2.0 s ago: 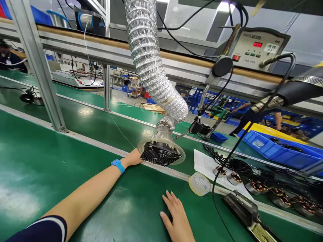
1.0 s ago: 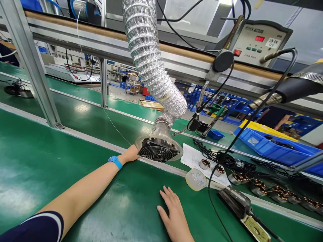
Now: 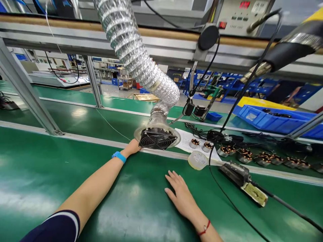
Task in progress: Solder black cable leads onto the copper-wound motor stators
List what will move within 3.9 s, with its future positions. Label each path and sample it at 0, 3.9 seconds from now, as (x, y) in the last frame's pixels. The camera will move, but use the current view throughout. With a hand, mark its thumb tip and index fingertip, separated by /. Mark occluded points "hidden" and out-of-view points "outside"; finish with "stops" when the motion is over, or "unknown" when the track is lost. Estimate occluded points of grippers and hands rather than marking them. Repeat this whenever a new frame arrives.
white printed paper sheet: (192, 143) (152, 138)
copper-wound motor stator: (194, 143) (159, 154)
copper-wound motor stator: (207, 147) (175, 153)
left hand: (144, 143)/(147, 134) (139, 135)/(141, 133)
right hand: (167, 188)/(165, 176) (162, 159)/(167, 156)

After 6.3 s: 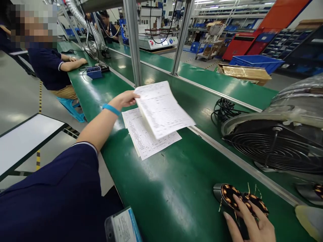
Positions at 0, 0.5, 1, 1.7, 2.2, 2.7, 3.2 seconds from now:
white printed paper sheets: (161, 109) (149, 128) stops
copper-wound motor stator: (253, 205) (253, 205) (253, 205) (261, 214) (261, 213) (260, 213) (264, 216)
left hand: (143, 98)/(139, 97) (163, 119)/(166, 116) (207, 142)/(207, 144) (251, 208)/(243, 206) (247, 206)/(242, 206) (247, 205)/(242, 205) (253, 210)/(245, 209)

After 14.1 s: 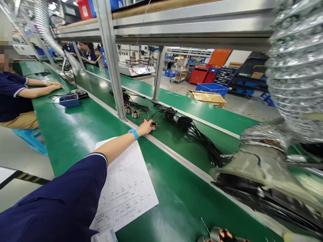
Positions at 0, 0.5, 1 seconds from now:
copper-wound motor stator: (153, 125) (156, 127) (200, 221)
left hand: (152, 129)/(152, 122) (159, 130)/(158, 129) outside

